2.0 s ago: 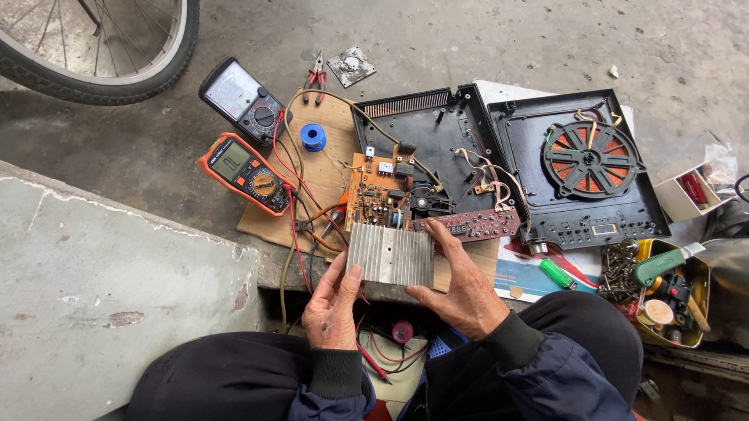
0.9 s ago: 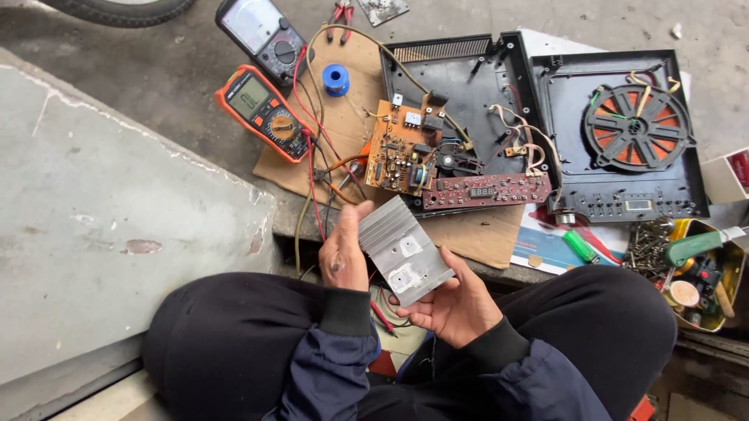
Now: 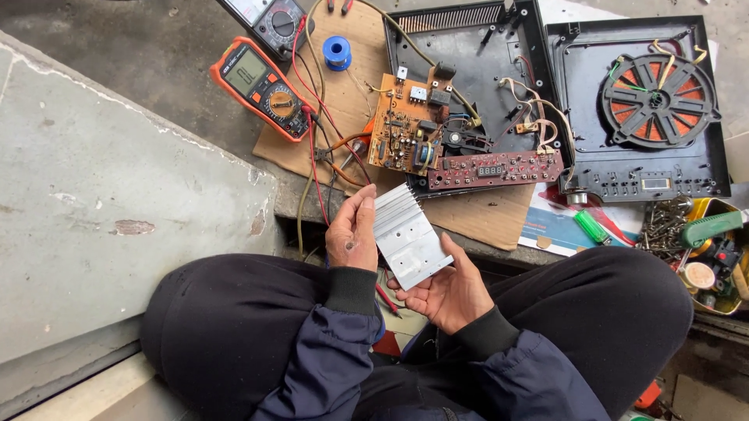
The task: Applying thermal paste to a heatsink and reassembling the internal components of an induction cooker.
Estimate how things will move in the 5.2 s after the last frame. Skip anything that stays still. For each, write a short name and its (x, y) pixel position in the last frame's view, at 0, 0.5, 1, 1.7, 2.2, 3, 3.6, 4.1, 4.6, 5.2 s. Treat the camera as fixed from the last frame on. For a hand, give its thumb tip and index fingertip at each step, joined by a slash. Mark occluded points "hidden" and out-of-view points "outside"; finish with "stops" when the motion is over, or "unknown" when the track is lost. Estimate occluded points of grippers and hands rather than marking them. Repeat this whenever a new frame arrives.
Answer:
finned aluminum heatsink: (407, 236) (407, 240) (430, 205) (441, 123) (472, 69) (483, 65) (475, 94) (458, 131) (418, 130) (409, 121)
orange and green main circuit board: (407, 124) (407, 124) (407, 124) (407, 124) (407, 124) (410, 124) (383, 165) (381, 184) (379, 180) (367, 181)
left hand: (370, 201)/(371, 187) (368, 208)/(373, 196) (388, 163)/(393, 147) (390, 81)/(395, 55) (375, 111)/(365, 114) (385, 109)/(386, 117) (350, 160)/(342, 160) (343, 180)/(331, 176) (355, 184)/(347, 178) (368, 181)/(354, 168)
right hand: (451, 232)/(405, 263) (448, 244)/(396, 262) (478, 217)/(417, 214) (490, 137)/(448, 141) (505, 72)/(474, 89) (510, 81)/(486, 87) (478, 134)/(482, 99) (460, 178)/(466, 136) (412, 180)/(427, 134) (453, 134)/(425, 136)

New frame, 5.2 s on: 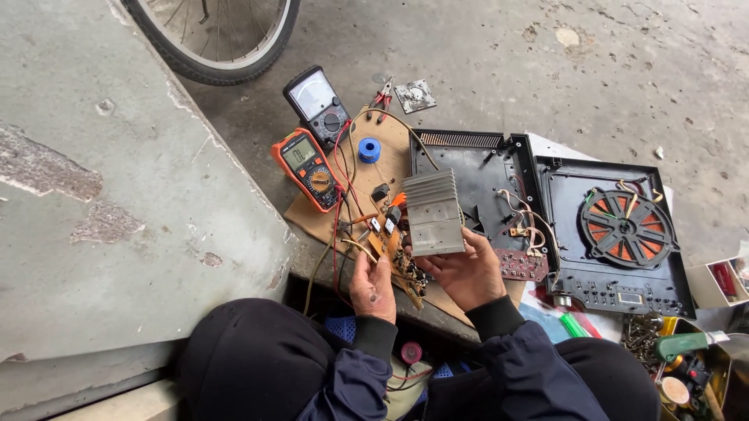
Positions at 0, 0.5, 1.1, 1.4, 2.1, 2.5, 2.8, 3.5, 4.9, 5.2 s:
finned aluminum heatsink: (434, 213) (437, 212) (437, 216) (439, 216) (400, 211) (385, 210) (375, 214) (395, 200) (448, 181) (447, 180)
orange and green main circuit board: (393, 256) (395, 252) (393, 251) (393, 250) (394, 254) (395, 266) (391, 268) (411, 247) (430, 212) (430, 211)
left hand: (386, 257)/(374, 244) (386, 255)/(375, 243) (385, 256)/(373, 244) (384, 256)/(374, 243) (382, 254)/(369, 238) (385, 256)/(370, 236) (385, 254)/(374, 234) (405, 242)/(393, 219) (460, 235)/(446, 202) (459, 236)/(445, 201)
right hand: (469, 229)/(446, 226) (473, 226)/(449, 227) (476, 227)/(450, 227) (476, 227)/(451, 227) (412, 251)/(418, 213) (389, 250)/(408, 210) (381, 246)/(399, 210) (405, 228)/(409, 209) (474, 221)/(465, 212) (476, 221)/(469, 214)

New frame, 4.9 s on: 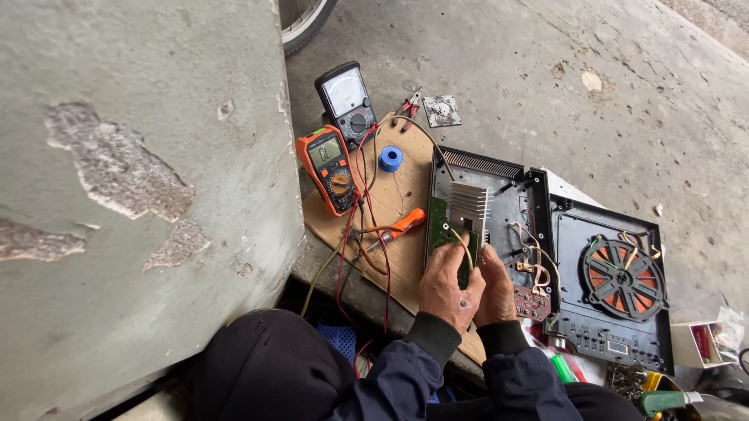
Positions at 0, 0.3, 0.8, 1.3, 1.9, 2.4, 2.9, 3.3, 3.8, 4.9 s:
finned aluminum heatsink: (470, 210) (470, 209) (472, 209) (457, 213) (374, 229) (348, 236) (341, 237) (341, 240) (342, 234) (418, 274)
orange and green main circuit board: (446, 239) (446, 237) (448, 236) (445, 254) (403, 261) (396, 264) (391, 260) (390, 261) (375, 281) (445, 318)
left hand: (478, 271)/(469, 234) (477, 271)/(469, 233) (477, 274)/(470, 235) (475, 261)/(442, 230) (392, 252)/(369, 246) (359, 248)/(341, 248) (345, 248)/(328, 251) (347, 248)/(329, 250) (341, 260)/(339, 251) (420, 294)/(407, 280)
right hand: (488, 255)/(479, 244) (490, 255)/(482, 246) (490, 255)/(482, 247) (471, 256)/(466, 242) (381, 272)/(391, 246) (353, 271)/(368, 245) (345, 267)/(368, 237) (346, 272)/(371, 241) (443, 307)/(438, 300) (488, 334)/(489, 337)

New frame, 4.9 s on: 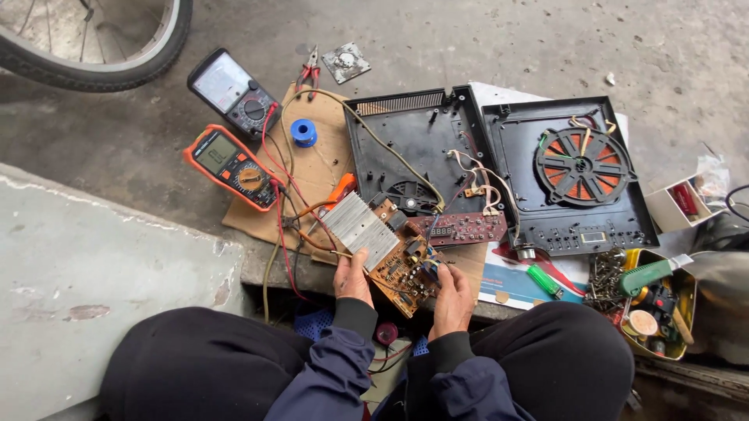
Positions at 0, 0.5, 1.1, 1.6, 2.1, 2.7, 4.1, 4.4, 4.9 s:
orange and green main circuit board: (400, 262) (395, 261) (399, 244) (397, 232) (399, 229) (394, 229) (416, 245) (418, 242) (423, 248)
left hand: (368, 249)/(356, 239) (362, 247)/(352, 243) (363, 244)/(343, 241) (342, 249)/(342, 240) (333, 241)/(338, 243) (331, 245)/(339, 245) (359, 251)/(361, 256) (361, 247)/(361, 253) (363, 241)/(362, 250)
right hand: (441, 264)/(450, 265) (427, 260)/(453, 250) (359, 267)/(378, 228) (360, 255)/(379, 219) (362, 250)/(383, 212) (358, 253)/(383, 213) (373, 258)/(393, 226) (379, 267)/(394, 229) (391, 260)/(400, 233)

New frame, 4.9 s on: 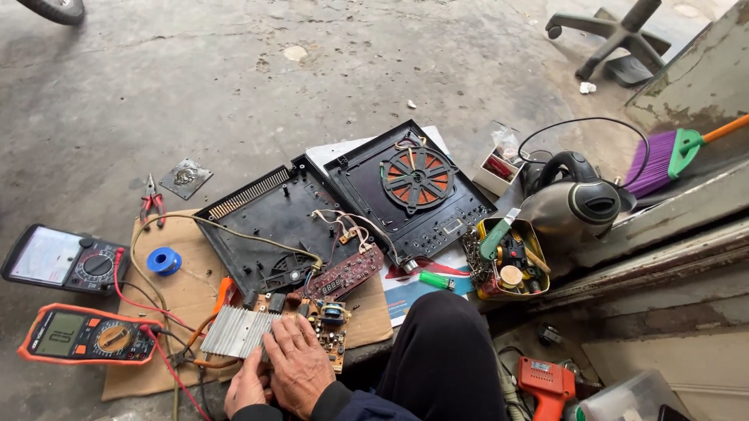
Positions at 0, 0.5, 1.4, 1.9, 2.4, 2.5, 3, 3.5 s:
finned aluminum heatsink: (242, 334) (243, 335) (240, 331) (253, 283) (225, 313) (224, 313) (226, 308) (226, 305)
orange and green main circuit board: (311, 327) (322, 333) (323, 329) (287, 341) (261, 370) (260, 369) (259, 363) (260, 357)
left hand: (253, 351)/(260, 359) (261, 347)/(264, 359) (262, 337)/(263, 351) (178, 356)/(175, 361) (241, 344)/(232, 342) (247, 344)/(235, 344) (246, 338)/(237, 342) (244, 328)/(236, 333)
right hand: (271, 367)/(267, 334) (272, 356)/(269, 327) (273, 346)/(271, 330) (272, 330)/(281, 314) (251, 350)/(255, 339) (252, 349)/(255, 338) (250, 335)/(261, 316) (270, 324)/(281, 315)

